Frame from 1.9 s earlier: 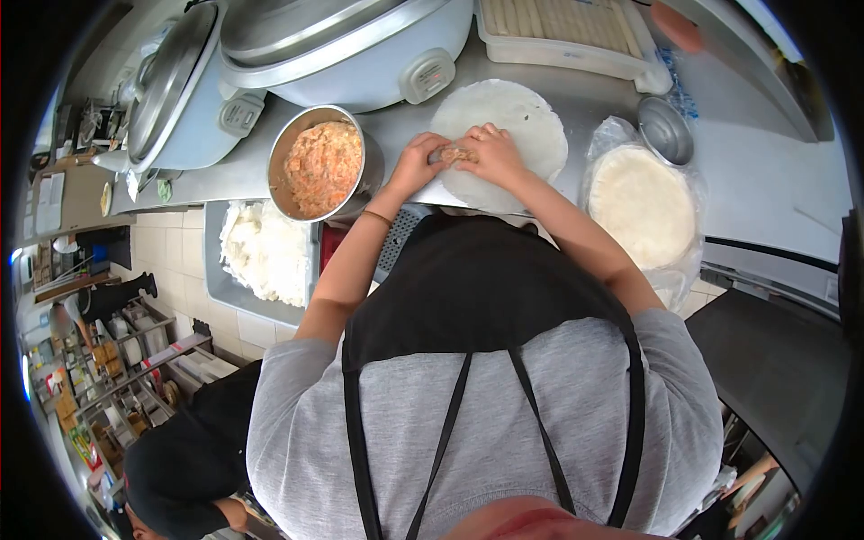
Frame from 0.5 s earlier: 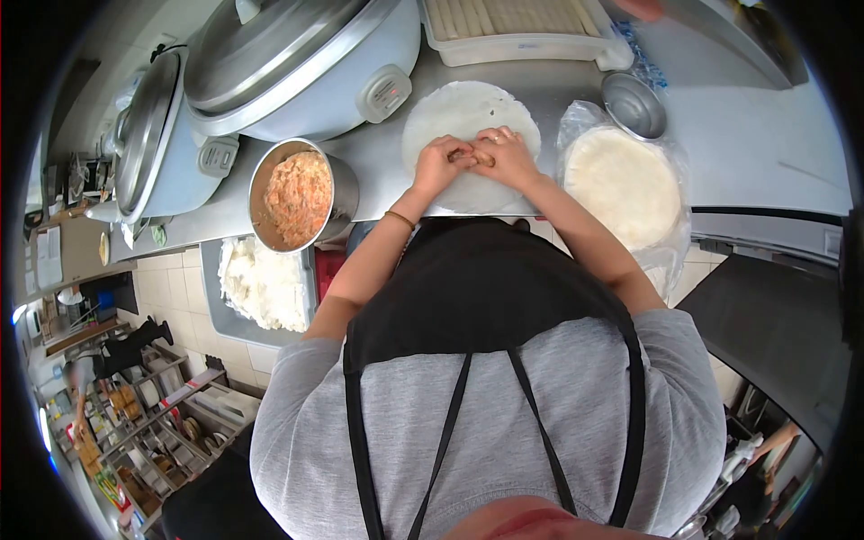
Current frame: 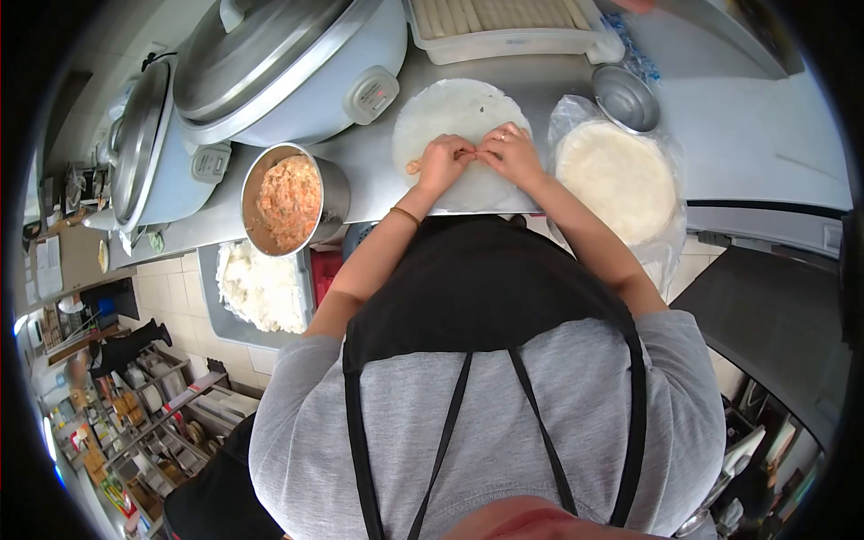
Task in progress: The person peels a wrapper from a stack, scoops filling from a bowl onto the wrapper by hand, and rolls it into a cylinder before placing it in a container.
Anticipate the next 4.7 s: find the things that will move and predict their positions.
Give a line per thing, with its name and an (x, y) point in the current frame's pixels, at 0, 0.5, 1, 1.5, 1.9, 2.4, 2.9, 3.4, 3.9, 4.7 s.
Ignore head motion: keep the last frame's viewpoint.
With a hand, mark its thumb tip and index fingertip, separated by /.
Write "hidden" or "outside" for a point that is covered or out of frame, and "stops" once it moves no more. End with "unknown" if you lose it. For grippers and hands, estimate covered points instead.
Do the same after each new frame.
left hand: (473, 157)/(471, 151) (477, 156)/(474, 149) (495, 152)/(492, 145) (499, 151)/(497, 144) (500, 149)/(497, 142) (488, 157)/(490, 137) (430, 156)/(426, 136) (423, 160)/(419, 142) (421, 172)/(419, 155) (456, 160)/(453, 156)
right hand: (482, 158)/(482, 151) (480, 163)/(482, 150) (500, 152)/(498, 142) (505, 141)/(511, 136) (509, 152)/(510, 145) (517, 145)/(514, 130) (440, 297)/(381, 262) (432, 155)/(409, 128) (453, 169)/(445, 152) (456, 167)/(456, 156)

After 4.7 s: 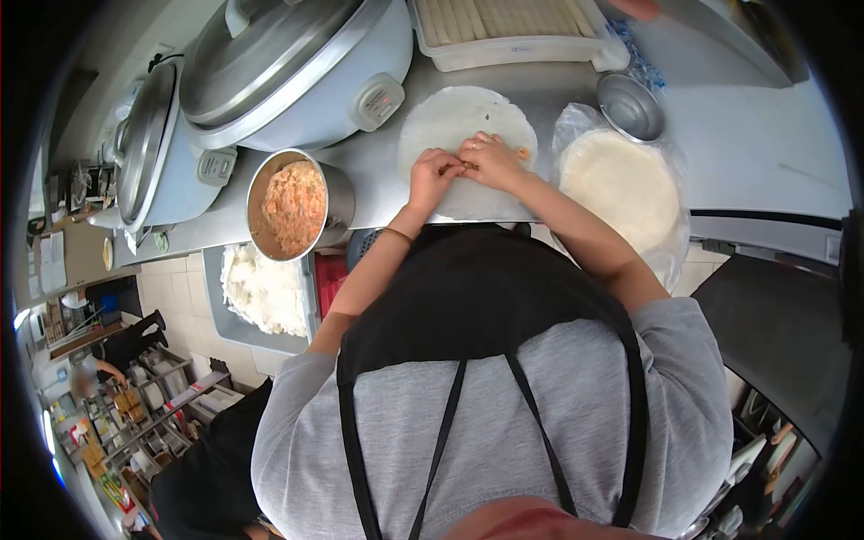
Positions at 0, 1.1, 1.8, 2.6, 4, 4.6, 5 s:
left hand: (460, 168)/(457, 164) (498, 158)/(496, 154) (498, 163)/(502, 139) (428, 164)/(415, 167) (449, 127)/(436, 125) (456, 133)/(439, 117) (458, 130)/(440, 122)
right hand: (461, 174)/(461, 164) (502, 165)/(504, 152) (524, 160)/(520, 143) (506, 133)/(512, 127) (441, 180)/(440, 169) (413, 188)/(408, 173) (457, 183)/(456, 170)

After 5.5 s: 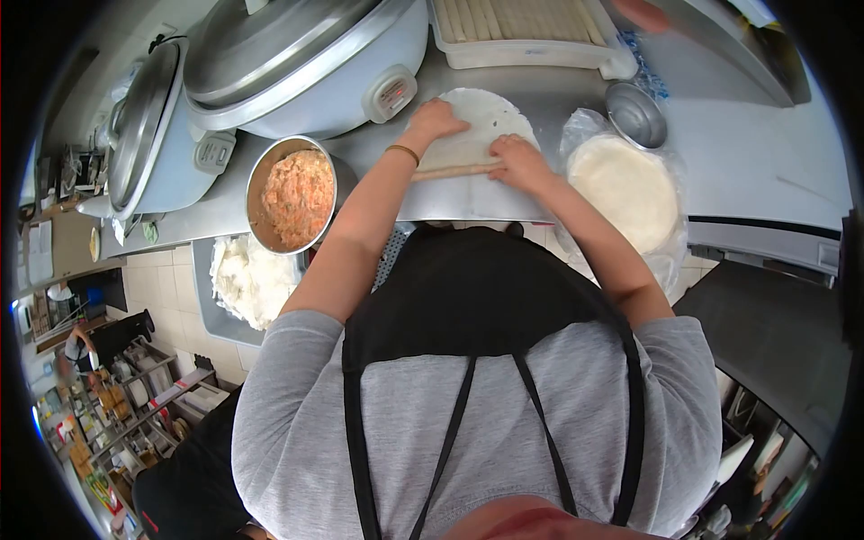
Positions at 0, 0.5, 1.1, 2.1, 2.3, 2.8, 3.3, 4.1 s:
thin round wrapper / spring roll: (473, 142) (475, 143) (467, 148) (468, 148) (469, 150) (466, 138) (468, 134) (472, 115)
left hand: (467, 127)/(446, 119) (468, 128)/(446, 116) (438, 180)/(439, 156) (452, 175)/(454, 165) (452, 177)/(454, 164) (448, 161)/(448, 137) (470, 178)/(469, 144) (468, 123)/(468, 111)
right hand: (494, 172)/(497, 159) (522, 178)/(527, 167) (495, 178)/(500, 165) (482, 174)/(479, 164) (483, 172)/(478, 161) (487, 157)/(480, 138) (484, 152)/(473, 135) (493, 121)/(488, 114)

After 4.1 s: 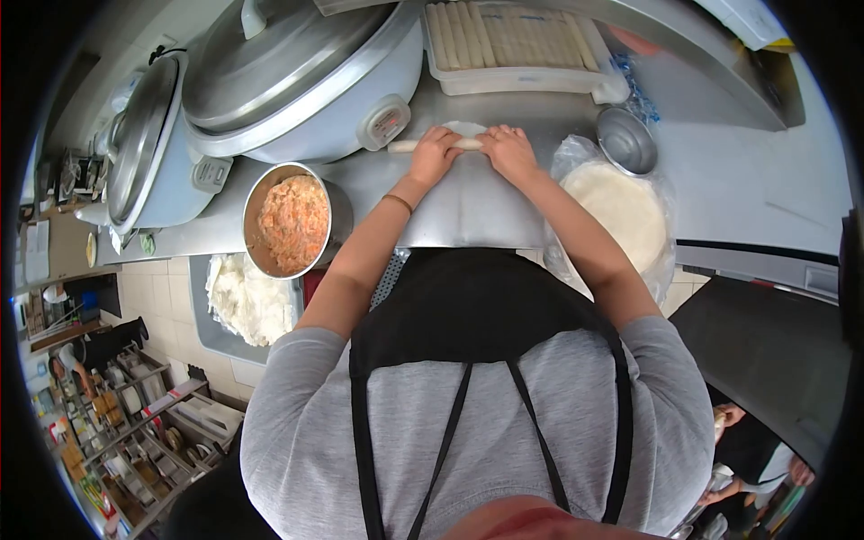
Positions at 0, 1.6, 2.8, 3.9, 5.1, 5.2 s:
thin round wrapper / spring roll: (464, 143) (464, 188) (450, 189) (466, 191) (463, 207) (464, 199)
left hand: (460, 151)/(460, 139) (463, 199)/(463, 185) (433, 200)/(429, 187) (434, 200)/(431, 186) (456, 213)/(460, 198) (457, 206)/(458, 188)
right hand: (484, 149)/(480, 141) (619, 131)/(630, 169) unknown

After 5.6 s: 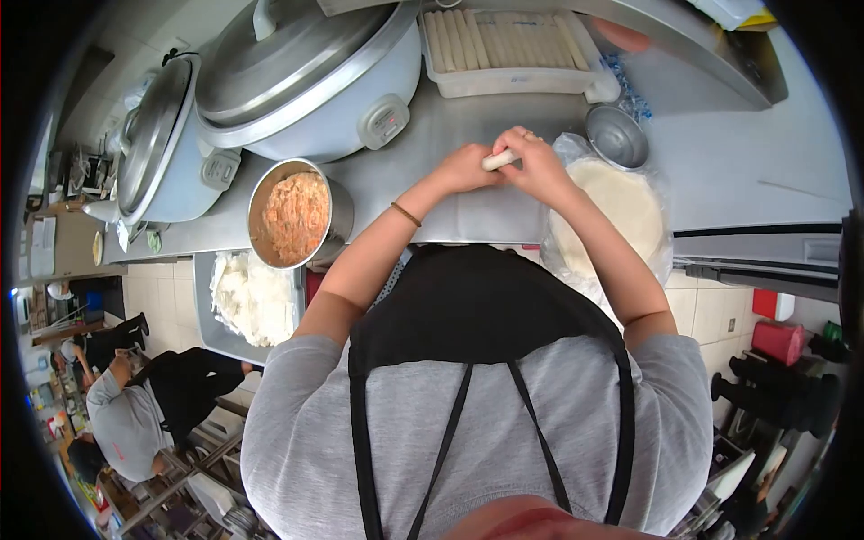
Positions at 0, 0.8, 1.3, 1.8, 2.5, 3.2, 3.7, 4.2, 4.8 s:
thin round wrapper / spring roll: (497, 161) (464, 165) (464, 168) (458, 165) (458, 166) (448, 165) (473, 159) (455, 162) (447, 166)
left hand: (504, 181)/(500, 163) (499, 160)/(497, 168) (503, 170)/(486, 177) (497, 166)/(481, 177) (488, 172)/(474, 177) (460, 130)/(459, 148) (415, 156)/(415, 130) (480, 161)/(482, 151) (480, 169)/(470, 176)
right hand: (500, 166)/(499, 151) (467, 189)/(473, 156) (462, 210)/(469, 169) (463, 215)/(471, 160) (461, 215)/(476, 173) (483, 170)/(477, 129) (483, 158)/(475, 143) (456, 161)/(455, 151) (458, 210)/(461, 166)

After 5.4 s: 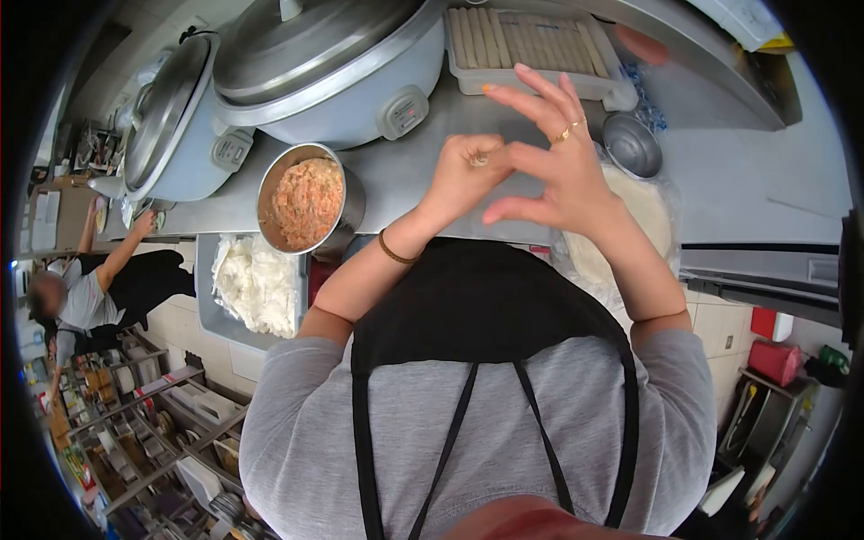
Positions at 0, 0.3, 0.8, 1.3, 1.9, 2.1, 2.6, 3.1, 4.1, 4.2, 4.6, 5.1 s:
thin round wrapper / spring roll: (478, 159) (478, 162) (491, 179) (489, 164) (525, 95) (529, 51) (512, 57) (517, 42) stops
thin round wrapper: (621, 225) (621, 225) (621, 225) (621, 225) (621, 225) (621, 225) (621, 225) (621, 225) (630, 230) (629, 229) (645, 238) (736, 205)
left hand: (512, 160)/(495, 173) (513, 166)/(505, 175) (503, 142)/(492, 160) (411, 148)/(418, 152) (418, 168)/(415, 168) (419, 170)/(416, 169) (420, 170)/(417, 170) (417, 167)/(416, 168) (587, 189)/(582, 183) (583, 186)/(580, 181) (596, 186)/(596, 177) (599, 228)/(618, 206)
right hand: (487, 221)/(506, 167) (481, 214)/(501, 166) (505, 152)/(505, 130) (493, 190)/(497, 158) (517, 89)/(521, 82) (515, 29)/(516, 31) (506, 39)/(506, 30) (615, 138)/(618, 121) (594, 214)/(599, 211) (597, 214)/(602, 211) (656, 242)/(664, 238) (754, 206)/(753, 190)

